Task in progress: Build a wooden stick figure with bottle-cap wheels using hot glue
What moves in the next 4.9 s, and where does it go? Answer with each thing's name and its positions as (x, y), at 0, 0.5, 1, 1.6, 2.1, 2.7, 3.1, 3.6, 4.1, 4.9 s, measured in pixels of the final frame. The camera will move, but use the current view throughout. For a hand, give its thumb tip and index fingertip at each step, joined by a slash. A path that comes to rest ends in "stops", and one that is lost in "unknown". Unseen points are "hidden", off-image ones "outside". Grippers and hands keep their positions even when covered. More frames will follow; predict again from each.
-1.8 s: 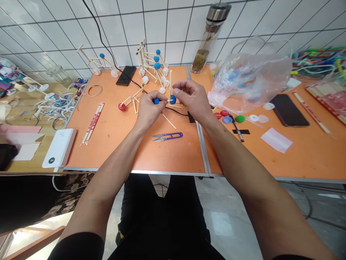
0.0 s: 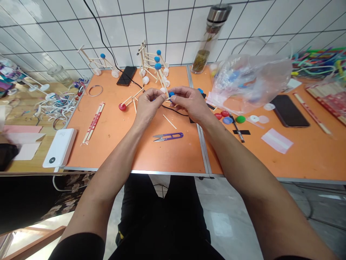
left hand: (166, 96)/(163, 98) (168, 88)/(161, 93) (169, 101)/(164, 108) (168, 105)/(167, 109) (161, 95)/(163, 95) (165, 96)/(167, 96) (166, 97)/(168, 96) (166, 96)/(168, 94) (165, 97)/(166, 94) (168, 102)/(168, 103)
right hand: (166, 100)/(168, 95) (166, 102)/(167, 96) (167, 101)/(168, 95) (166, 98)/(166, 94) (158, 105)/(167, 96) (166, 107)/(165, 101) (166, 105)/(166, 100) (167, 103)/(167, 100) (164, 103)/(165, 101) (171, 92)/(169, 91)

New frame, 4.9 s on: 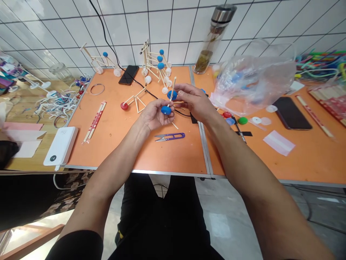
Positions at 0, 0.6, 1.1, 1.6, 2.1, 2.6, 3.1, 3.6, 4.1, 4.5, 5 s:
left hand: (171, 102)/(170, 102) (170, 104)/(171, 103) (171, 101)/(171, 102) (170, 101)/(164, 98) (169, 104)/(166, 102) (171, 108)/(169, 105) (170, 108)/(168, 105) (172, 109)/(170, 107) (170, 109)/(169, 106) (167, 102)/(164, 101) (168, 100)/(164, 96)
right hand: (174, 92)/(172, 90) (172, 98)/(169, 94) (172, 98)/(171, 92) (171, 99)/(171, 93) (172, 92)/(173, 91) (171, 94)/(175, 95) (168, 94)/(175, 97) (168, 96)/(177, 100) (169, 98)/(177, 101) (169, 99)/(170, 96) (171, 100)/(172, 94)

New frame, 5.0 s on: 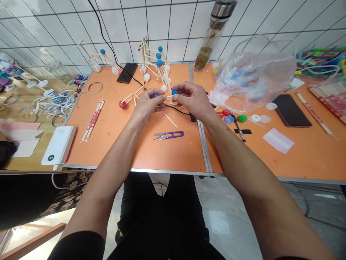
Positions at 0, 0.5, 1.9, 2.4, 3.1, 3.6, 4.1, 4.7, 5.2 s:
wooden stick axle with two blue cap wheels: (168, 96) (163, 91) (159, 86) (171, 102) (173, 103) (168, 94) (170, 93) (172, 95) (172, 96)
short wooden stick: (170, 120) (170, 120) (165, 106) (188, 79) (181, 86) (166, 95) (164, 94) (163, 94) (161, 94)
left hand: (167, 98)/(163, 94) (161, 93)/(155, 90) (156, 88)/(151, 86) (166, 99)/(165, 96) (168, 103)/(167, 100) (163, 95)/(161, 94) (167, 95)/(162, 95) (168, 98)/(164, 98) (166, 95)/(161, 98)
right hand: (170, 98)/(171, 91) (179, 90)/(178, 88) (170, 112)/(170, 115) (177, 85)/(186, 81) (174, 87)/(181, 91) (159, 100)/(164, 100) (165, 98)/(170, 98) stops

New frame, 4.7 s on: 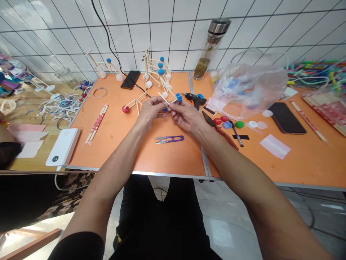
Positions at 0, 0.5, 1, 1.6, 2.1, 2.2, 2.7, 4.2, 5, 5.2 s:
short wooden stick: (165, 100) (162, 100) (157, 97) (158, 98) (157, 97) (157, 97) (156, 96) (147, 92) (150, 91) (151, 93)
left hand: (169, 104)/(165, 104) (167, 101)/(162, 104) (163, 95)/(156, 100) (162, 96)/(157, 101) (162, 93)/(155, 99) (160, 92)/(154, 97) (160, 94)/(155, 94) (149, 83)/(149, 90) (153, 91)/(152, 90) (157, 93)/(154, 93)

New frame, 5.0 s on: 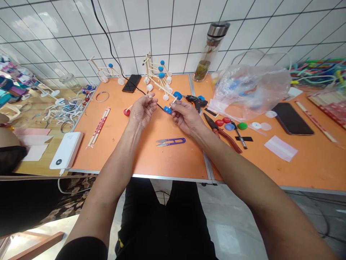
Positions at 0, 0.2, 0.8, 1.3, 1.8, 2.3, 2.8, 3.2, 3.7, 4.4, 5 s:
short wooden stick: (151, 95) (152, 96) (150, 93) (155, 98) (158, 99) stops
left hand: (154, 94)/(153, 94) (158, 96)/(155, 96) (158, 88)/(152, 95) (164, 90)/(157, 99) (167, 93)/(160, 103) (166, 96)/(162, 104) stops

